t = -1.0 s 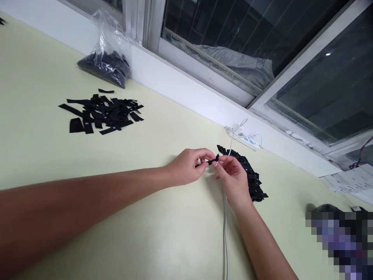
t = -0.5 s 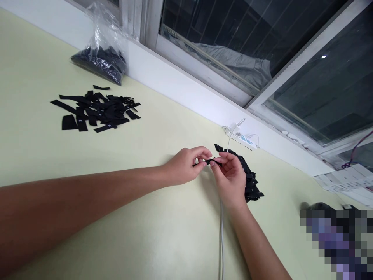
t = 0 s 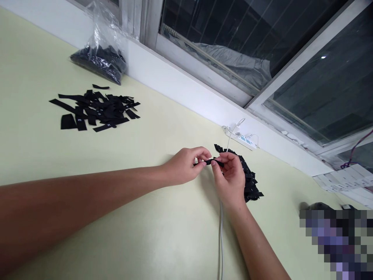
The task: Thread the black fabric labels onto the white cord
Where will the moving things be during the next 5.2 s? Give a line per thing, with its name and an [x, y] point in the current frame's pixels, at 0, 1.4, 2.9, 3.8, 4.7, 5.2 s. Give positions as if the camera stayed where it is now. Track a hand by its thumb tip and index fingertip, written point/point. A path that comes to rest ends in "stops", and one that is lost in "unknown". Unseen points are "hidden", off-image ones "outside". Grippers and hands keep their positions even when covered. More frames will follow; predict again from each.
black fabric label: [213, 162] [216, 159] [206, 167] [207, 165] [207, 165] [204, 168]
left hand: [206, 164]/[211, 160] [184, 172]/[191, 174] [210, 165]/[211, 167] [212, 164]/[211, 170] [210, 163]/[213, 163] [210, 163]/[212, 166]
right hand: [213, 163]/[220, 156] [220, 160]/[225, 154] [210, 166]/[216, 160] [210, 165]/[215, 159] [211, 165]/[214, 158] [210, 165]/[211, 157]

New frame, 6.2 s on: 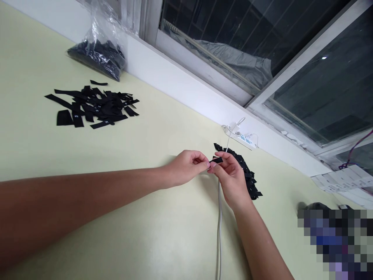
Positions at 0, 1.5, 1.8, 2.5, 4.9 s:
black fabric label: [216, 161] [208, 160] [209, 162] [208, 160] hidden
left hand: [212, 164]/[211, 168] [206, 164]/[201, 168] [205, 164]/[200, 167] [204, 162]/[200, 166] [194, 156]/[202, 155]

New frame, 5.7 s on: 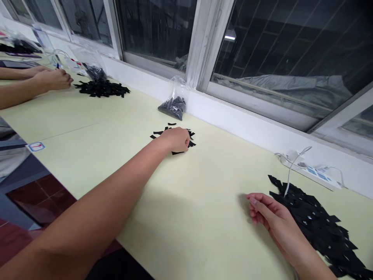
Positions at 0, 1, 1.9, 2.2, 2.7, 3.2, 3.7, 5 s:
black fabric label: hidden [278, 189] [268, 188] [264, 191] [261, 190] [266, 191] [261, 191] [266, 187]
left hand: [183, 150]/[184, 151] [276, 188]/[273, 188] [264, 188]/[267, 190] [257, 193]/[262, 200] [256, 191]/[263, 199] [261, 190]/[265, 194] [262, 181]/[265, 185] [265, 189]/[270, 187]
right hand: [250, 198]/[245, 199] [267, 191]/[262, 189] [266, 190]/[261, 195] [266, 199]/[260, 204] [266, 203]/[262, 210] [264, 196]/[265, 207] [264, 193]/[264, 207] [270, 194]/[263, 189]

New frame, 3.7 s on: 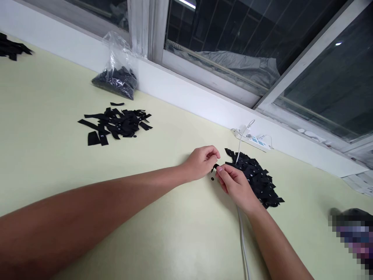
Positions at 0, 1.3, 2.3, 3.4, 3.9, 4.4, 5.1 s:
black fabric label: [216, 166] [220, 162] [218, 162] [224, 165] [221, 164] [219, 158] [219, 158]
left hand: [216, 157]/[219, 160] [219, 164]/[223, 162] [219, 164]/[220, 164] [221, 166]/[221, 167] [221, 167]/[222, 166] [217, 161]/[218, 161] [217, 160]/[218, 161]
right hand: [217, 168]/[219, 180] [223, 167]/[219, 164] [224, 167]/[219, 165] [225, 168]/[220, 167] [223, 168]/[221, 166] [223, 171]/[222, 167] [215, 178]/[215, 181]

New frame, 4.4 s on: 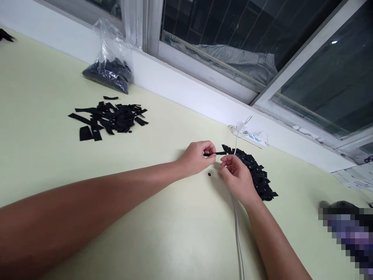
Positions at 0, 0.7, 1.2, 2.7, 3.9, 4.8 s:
black fabric label: [216, 154] [216, 154] [225, 175] [217, 164] [220, 159] [255, 164]
left hand: [214, 157]/[215, 157] [214, 156]/[215, 157] [217, 169]/[219, 173] [216, 165]/[218, 166] [219, 162]/[220, 160] [222, 158]/[204, 157]
right hand: [219, 166]/[219, 163] [212, 174]/[211, 176] [229, 161]/[230, 158] [221, 164]/[223, 166] [222, 161]/[223, 159] [253, 166]/[252, 164]

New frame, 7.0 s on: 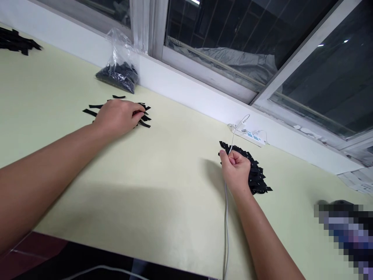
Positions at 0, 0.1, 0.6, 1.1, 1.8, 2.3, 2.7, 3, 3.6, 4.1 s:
black fabric label: [145, 124] [149, 124] [152, 119] [146, 124] stops
black fabric label: hidden hidden hidden hidden hidden hidden hidden hidden [152, 112] [213, 149]
left hand: [147, 111]/[145, 112] [148, 110]/[147, 112] [149, 111]/[147, 112] [145, 111]/[135, 109] [139, 112]/[135, 106] [139, 112]/[138, 106] [145, 111]/[143, 111] [147, 113]/[143, 114] [151, 114]/[158, 112] [217, 151]/[217, 150]
right hand: [222, 153]/[236, 167] [222, 153]/[236, 166] [220, 154]/[234, 166] [219, 154]/[233, 166] [218, 155]/[233, 166] [218, 155]/[232, 166] [217, 155]/[232, 166] [217, 155]/[232, 166] [217, 154]/[230, 165] [216, 149]/[216, 150]

